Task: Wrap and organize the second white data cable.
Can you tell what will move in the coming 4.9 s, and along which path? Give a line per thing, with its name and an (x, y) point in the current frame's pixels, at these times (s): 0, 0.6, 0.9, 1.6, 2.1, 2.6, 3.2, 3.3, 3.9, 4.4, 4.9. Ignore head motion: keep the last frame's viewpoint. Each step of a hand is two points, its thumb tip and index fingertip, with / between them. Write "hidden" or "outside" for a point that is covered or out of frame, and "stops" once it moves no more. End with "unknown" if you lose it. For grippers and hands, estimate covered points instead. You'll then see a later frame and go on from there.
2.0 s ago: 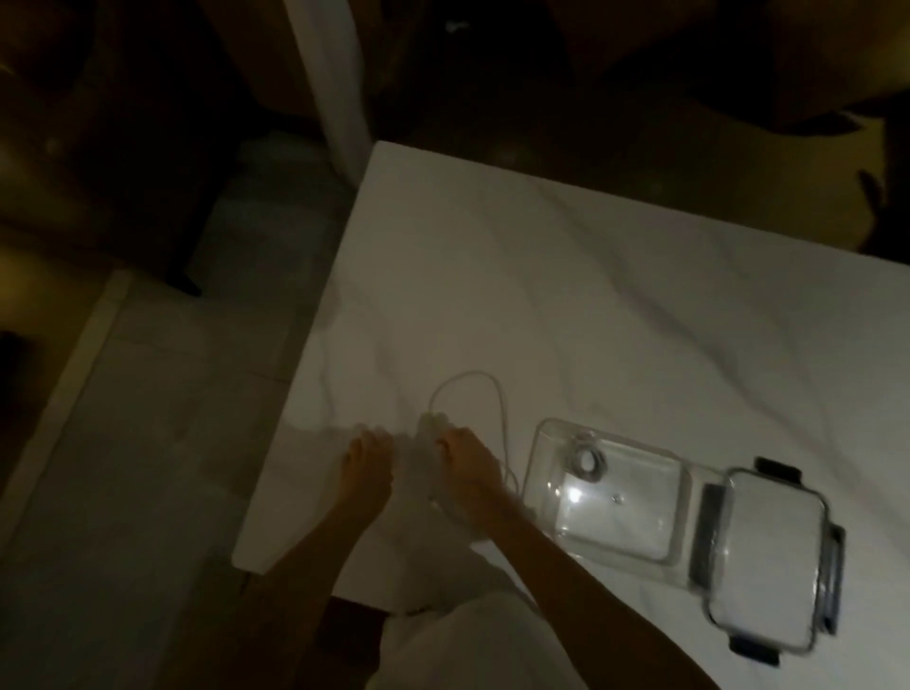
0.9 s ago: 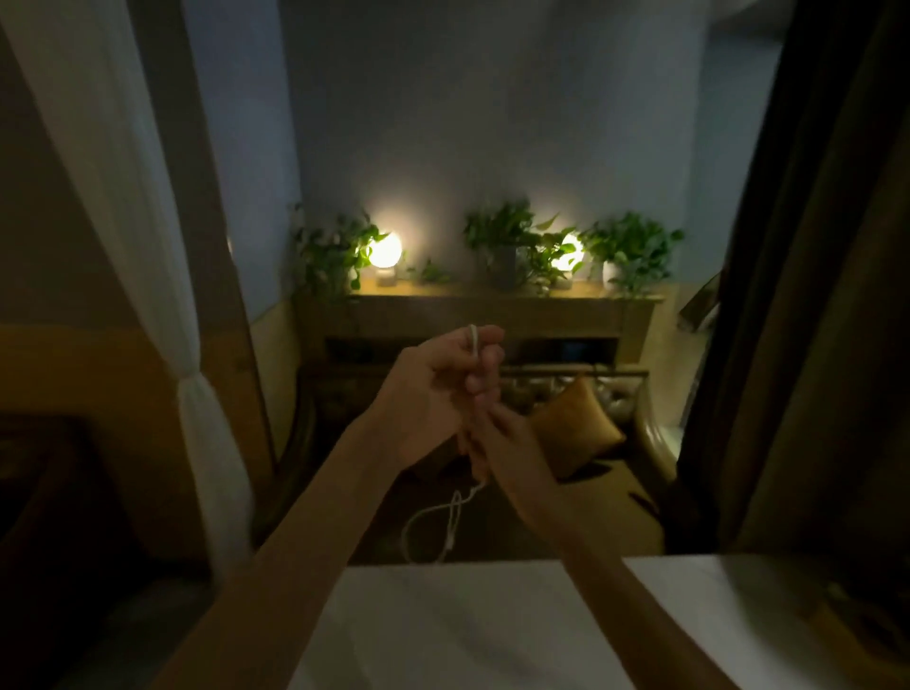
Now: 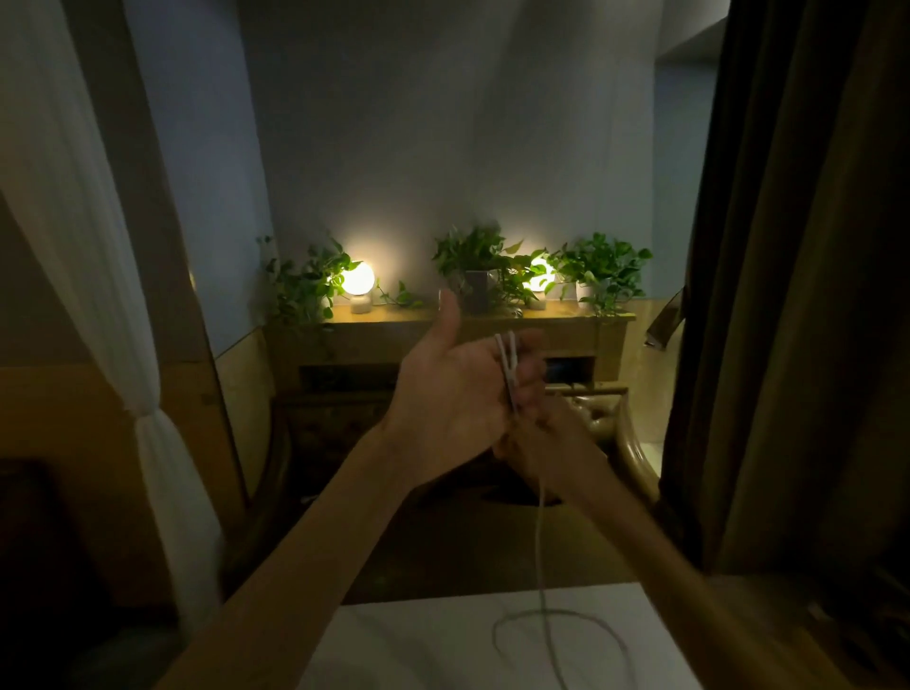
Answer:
white data cable: (512, 387) (525, 397) (463, 351) (454, 369) (517, 420) (502, 439) (495, 437) (487, 436) (500, 386) (493, 408) (486, 441)
left hand: (456, 290)/(548, 348) (467, 302)/(557, 377) (406, 271)/(495, 314) (404, 293)/(481, 340) (481, 343)/(549, 421) (504, 362)/(544, 414) (511, 374)/(522, 418) (502, 368)/(507, 412) (525, 369)/(522, 406) (489, 367)/(506, 396) (479, 403)/(474, 419)
right hand: (495, 408)/(486, 431) (519, 348)/(507, 369) (472, 481)/(457, 484) (453, 454)/(442, 462) (503, 355)/(491, 358) (511, 396)/(515, 379) (507, 375)/(491, 383) (508, 382)/(483, 378) (530, 377)/(505, 358) (511, 388)/(488, 362) (490, 395)/(458, 388)

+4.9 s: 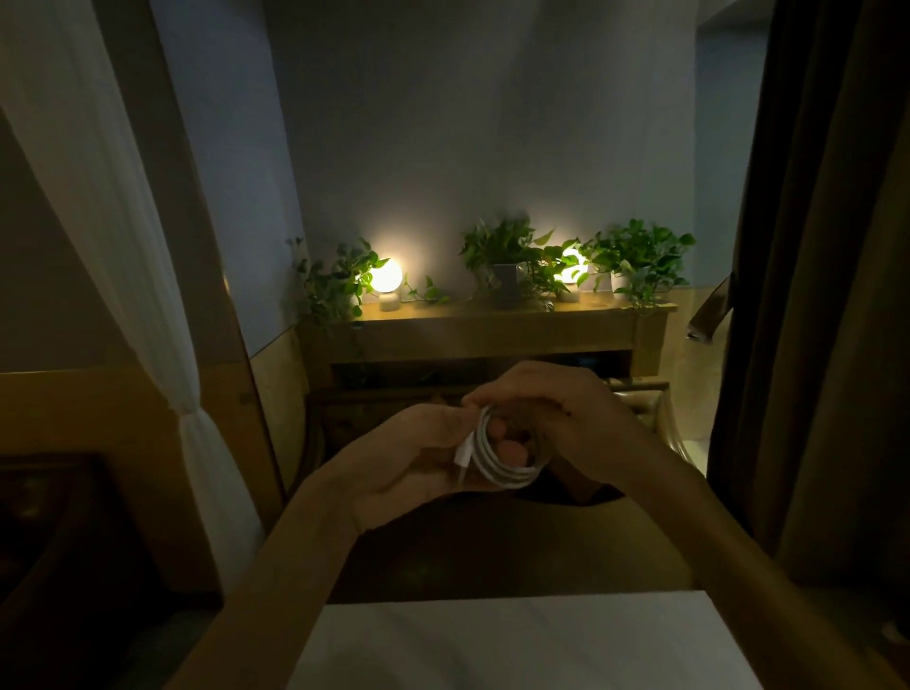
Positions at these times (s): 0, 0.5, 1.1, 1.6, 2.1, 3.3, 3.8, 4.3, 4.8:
white data cable: (503, 450) (513, 464) (480, 452) (516, 460) (515, 442) (526, 451) (514, 453) (505, 452) (504, 472)
left hand: (494, 410)/(492, 425) (486, 436)/(508, 453) (462, 429)/(478, 415) (493, 430)/(516, 427) (496, 413)/(517, 408) (521, 406)/(543, 422) (491, 427)/(516, 435) (486, 427)/(506, 429) (508, 448)/(506, 436)
right hand: (508, 400)/(472, 393) (525, 406)/(499, 410) (522, 453)/(504, 394) (556, 408)/(531, 390) (514, 455)/(497, 438) (558, 409)/(548, 394) (572, 397)/(574, 373) (541, 433)/(519, 452) (515, 448)/(508, 468)

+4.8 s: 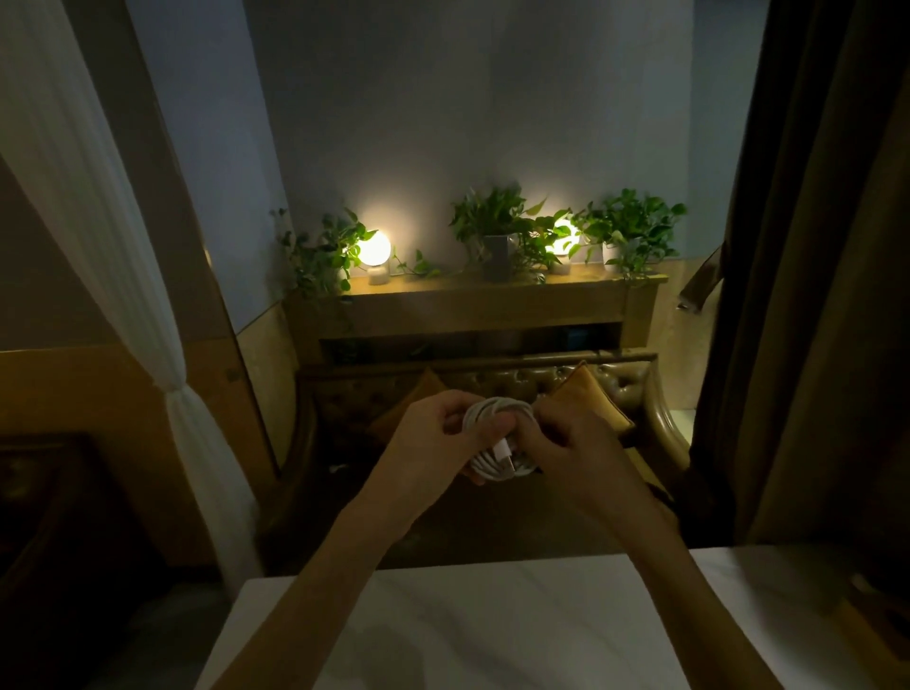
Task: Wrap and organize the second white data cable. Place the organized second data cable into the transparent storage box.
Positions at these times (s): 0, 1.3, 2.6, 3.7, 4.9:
white data cable: (500, 438) (500, 442) (427, 493) (472, 676) outside
left hand: (504, 414)/(502, 403) (465, 432)/(489, 433) (423, 447)/(449, 455) (442, 645)/(454, 634) outside
right hand: (512, 414)/(504, 435) (517, 420)/(503, 440) (455, 450)/(451, 490) (506, 663)/(493, 658) outside

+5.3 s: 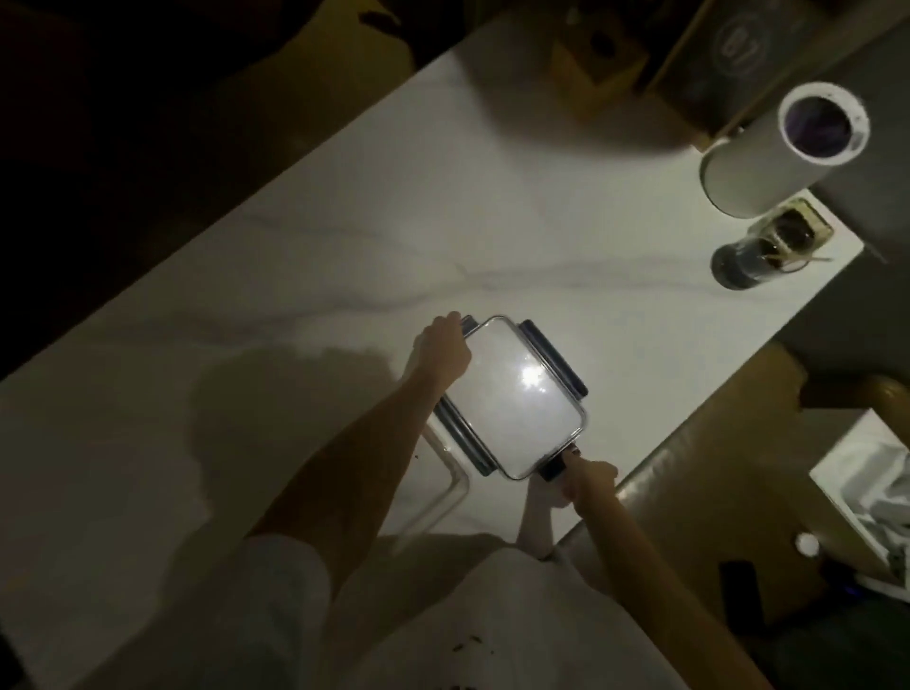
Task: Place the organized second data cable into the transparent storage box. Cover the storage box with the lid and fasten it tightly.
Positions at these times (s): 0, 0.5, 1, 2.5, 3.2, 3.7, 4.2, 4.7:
white data cable: (261, 556) (233, 570) (205, 584) (205, 584) (151, 579) (178, 558) (194, 612) (123, 525)
clear lid with dark latches: (512, 397) (468, 372) (40, 355) (302, 502) (299, 501) (308, 491) (310, 498) (247, 435)
transparent storage box: (415, 477) (415, 477) (415, 477) (415, 477) (362, 458) (363, 452) (370, 454) (321, 407)
left hand: (458, 343)/(458, 329) (384, 336)/(379, 334) outside (232, 554)/(231, 540) (249, 546)/(251, 547) (260, 505)/(261, 487) (344, 532)/(340, 548) (244, 484)/(196, 472)
right hand: (561, 457)/(579, 471) (547, 410)/(550, 407) (258, 232)/(243, 222) (387, 432)/(400, 408) (344, 391)/(354, 370) (371, 472)/(377, 451) (317, 422)/(308, 403) (328, 401)/(336, 377)

